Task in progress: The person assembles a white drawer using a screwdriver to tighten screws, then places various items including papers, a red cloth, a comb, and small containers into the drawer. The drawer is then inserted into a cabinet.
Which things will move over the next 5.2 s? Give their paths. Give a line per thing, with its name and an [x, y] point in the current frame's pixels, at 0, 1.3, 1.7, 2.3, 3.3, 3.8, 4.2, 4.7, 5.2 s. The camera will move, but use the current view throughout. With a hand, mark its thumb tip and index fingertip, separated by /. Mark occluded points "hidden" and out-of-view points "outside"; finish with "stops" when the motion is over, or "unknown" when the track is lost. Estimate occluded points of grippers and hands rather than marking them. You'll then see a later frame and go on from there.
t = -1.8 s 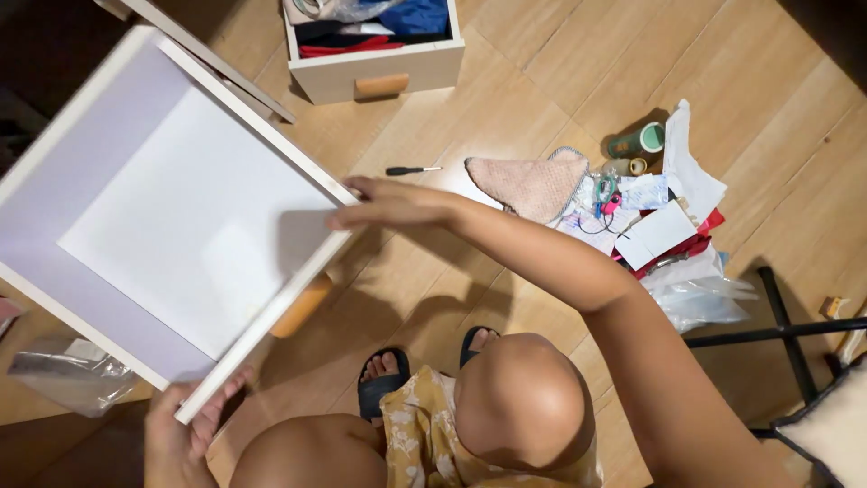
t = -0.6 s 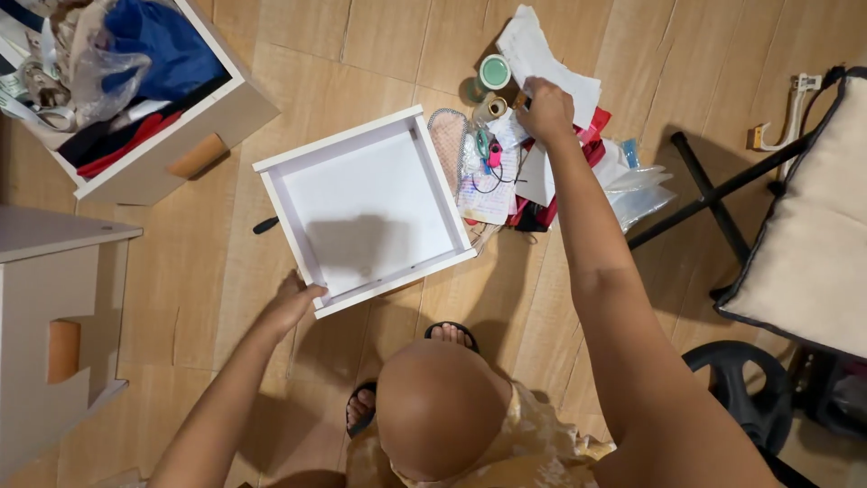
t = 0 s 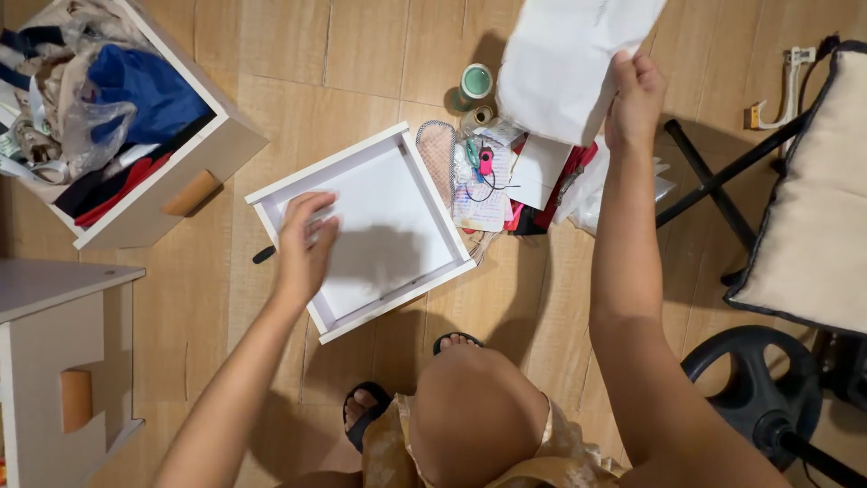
large printed paper sheet: [569, 61] [393, 151] [394, 181] [332, 124] [292, 132] stops
folded white paper strip: [538, 172] [538, 172] [538, 172] [538, 172] [485, 168] [448, 146] [318, 112] [298, 110] [298, 110]
yellow ID card: hidden hidden hidden hidden [538, 168] [538, 168] [538, 168] [548, 158] [391, 205]
left hand: [339, 223]/[335, 199] [319, 184]/[316, 179] [333, 226]/[328, 173] [277, 160]/[279, 151] [471, 204]/[469, 174] [383, 183]/[380, 169] [298, 139]/[283, 122] [347, 191]/[342, 174] [389, 218]/[371, 203]
right hand: [618, 60]/[608, 59] [528, 118]/[525, 120] [478, 73]/[477, 71] [386, 208]/[370, 161] [500, 187]/[515, 153] [517, 121]/[511, 130] [542, 126]/[549, 115] [544, 164]/[565, 150] [495, 173]/[514, 159]

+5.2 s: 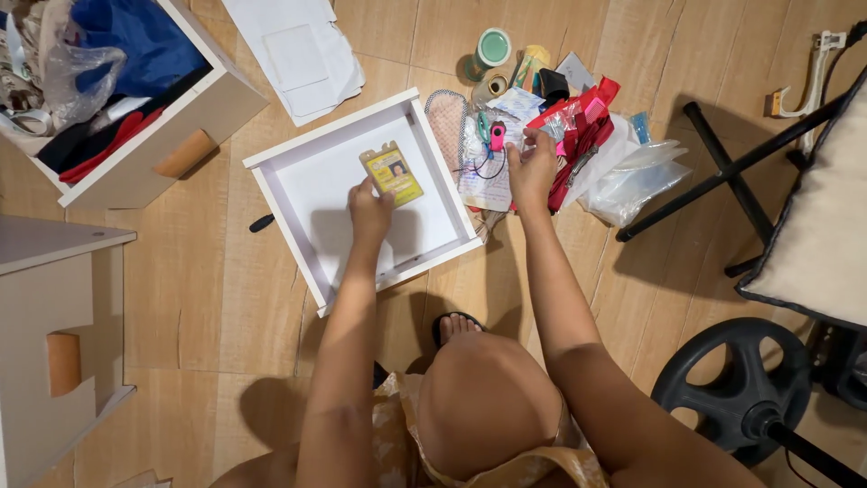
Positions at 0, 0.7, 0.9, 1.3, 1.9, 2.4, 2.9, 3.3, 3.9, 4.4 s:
handwritten note paper: [485, 169] [535, 173] [500, 174] [402, 180] stops
small white packet: hidden hidden hidden [526, 147] [551, 147] [446, 166] [416, 208] hidden hidden hidden
blue-printed white sachet: [516, 106] [516, 106] [516, 106] [516, 106] [516, 106] [516, 106] [516, 106] [516, 106] [562, 108] [346, 183]
left hand: [389, 190]/[371, 173] [488, 189]/[484, 164] [471, 186]/[467, 157] [396, 203]/[370, 177] [383, 192]/[371, 177] [402, 198]/[405, 193] [315, 139]/[356, 132] [419, 200]/[422, 189] [384, 190]/[389, 182] [337, 175]/[315, 154]
right hand: [500, 147]/[520, 133] [568, 161]/[566, 151] [535, 166]/[536, 150] [546, 143]/[557, 133] [533, 153]/[548, 156] [450, 172]/[451, 180] [424, 209]/[427, 206] [479, 178]/[482, 171] [562, 111]/[562, 113] [494, 173]/[511, 174]

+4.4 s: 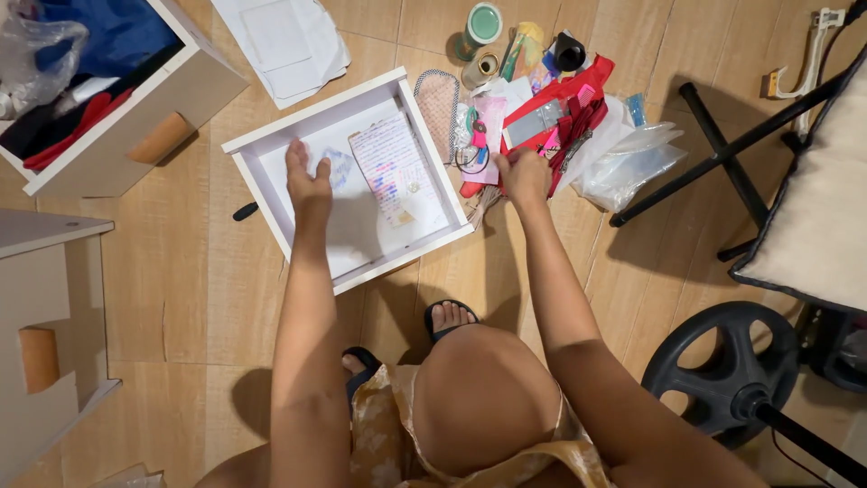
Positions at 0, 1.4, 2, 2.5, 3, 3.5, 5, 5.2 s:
red cloth strip: [553, 106] [563, 93] [458, 93] [354, 178] [408, 166] stops
grey rectangular card: [532, 123] [551, 117] [481, 167] [468, 136] [421, 181] [432, 209] stops
white pawnshop receipt: [511, 98] [511, 98] [511, 98] [511, 98] [511, 98] [514, 108] [457, 146] [453, 146]
left hand: [325, 159]/[303, 138] [409, 163]/[409, 153] [446, 143]/[457, 125] [351, 204]/[353, 186] [412, 200]/[391, 187] [419, 208]/[424, 200] [432, 171]/[433, 152] [417, 171]/[416, 157]
right hand: [488, 157]/[505, 158] [540, 145]/[545, 123] [493, 200]/[485, 171] [493, 151]/[485, 144] [446, 200]/[442, 191] [518, 123]/[544, 98] [500, 157]/[500, 144] [505, 152]/[515, 132]

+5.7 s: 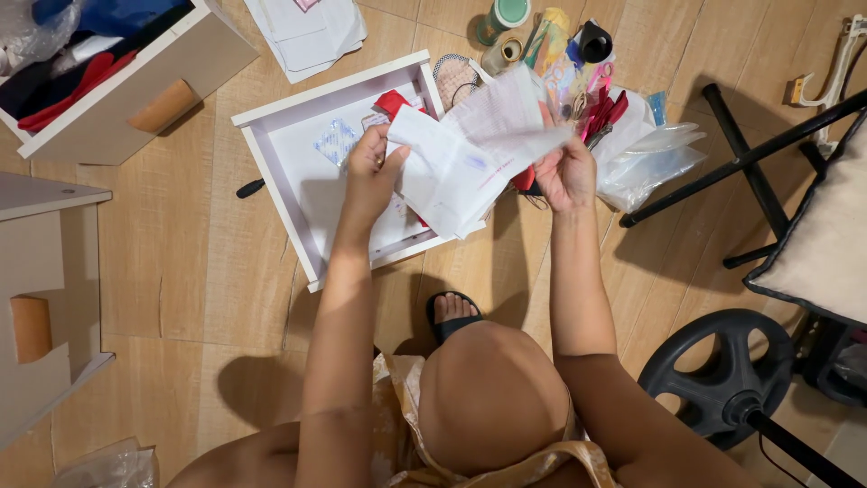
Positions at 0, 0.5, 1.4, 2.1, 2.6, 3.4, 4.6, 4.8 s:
white pawnshop receipt: [471, 149] [453, 136] [482, 134] [484, 123] [428, 121] [471, 141] [481, 111] [477, 110]
left hand: [407, 149]/[406, 132] [383, 131]/[360, 103] [425, 160]/[426, 160] [454, 194]/[454, 180] [352, 112]/[343, 112] [380, 108]/[392, 89] [402, 157]/[385, 63] [403, 156]/[373, 59]
right hand: [565, 126]/[549, 102] [512, 138]/[557, 94] [536, 129]/[544, 120] [536, 122]/[536, 108] [502, 155]/[498, 143] [528, 121]/[535, 94] [544, 127]/[597, 60] [544, 119]/[586, 60]

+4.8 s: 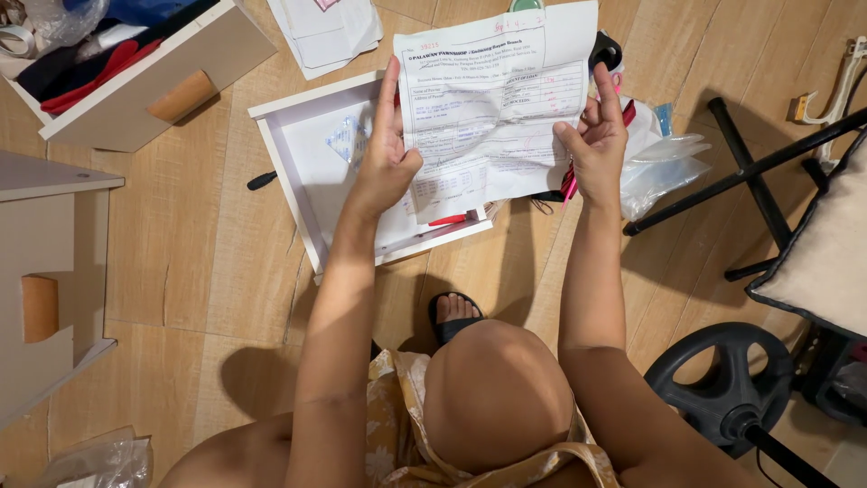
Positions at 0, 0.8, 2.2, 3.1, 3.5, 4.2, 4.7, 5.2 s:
white pawnshop receipt: [493, 111] [488, 118] [459, 147] [396, 156] [384, 164] hidden hidden hidden
small blue clip: hidden hidden hidden [514, 162] [514, 162] [514, 162] [510, 161] [498, 175]
left hand: [418, 154]/[393, 59] [411, 151]/[389, 68] [403, 152]/[422, 132] [387, 136]/[383, 119] [387, 140]/[406, 131] outside [387, 125]/[383, 108] [401, 149]/[406, 139]
right hand: [556, 124]/[600, 67] [549, 125]/[585, 72] [506, 122]/[507, 81] [385, 209]/[398, 169] [391, 163]/[380, 137] [523, 152]/[531, 146] [496, 171]/[505, 155] [493, 182]/[497, 169]

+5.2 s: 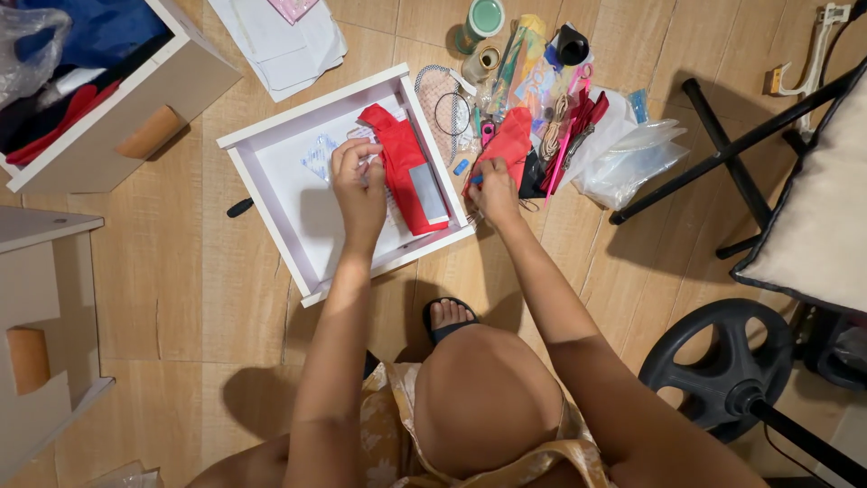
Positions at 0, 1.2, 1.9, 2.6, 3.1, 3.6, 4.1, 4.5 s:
small blue clip: [477, 179] [394, 121] [402, 51] [402, 51] [398, 50] [423, 71] hidden hidden
green thread spool: [481, 23] [481, 23] [481, 23] [347, 151] [342, 133] [345, 138] [347, 136] [347, 159]
beige thread spool: [481, 64] [481, 64] [481, 64] [481, 64] [481, 64] [481, 64] [487, 46] [308, 135]
left hand: [374, 162]/[379, 153] [377, 155]/[375, 139] [389, 174]/[387, 156] [345, 140]/[343, 133] [365, 142]/[326, 128] [352, 149]/[336, 130] [356, 157]/[339, 141] [351, 160]/[291, 160]
right hand: [475, 184]/[478, 171] [394, 126]/[403, 116] [478, 54]/outside [405, 128]/[410, 105] [406, 55]/[399, 50] [429, 79]/[434, 62] [486, 48]/[495, 26] [301, 123]/[293, 103]

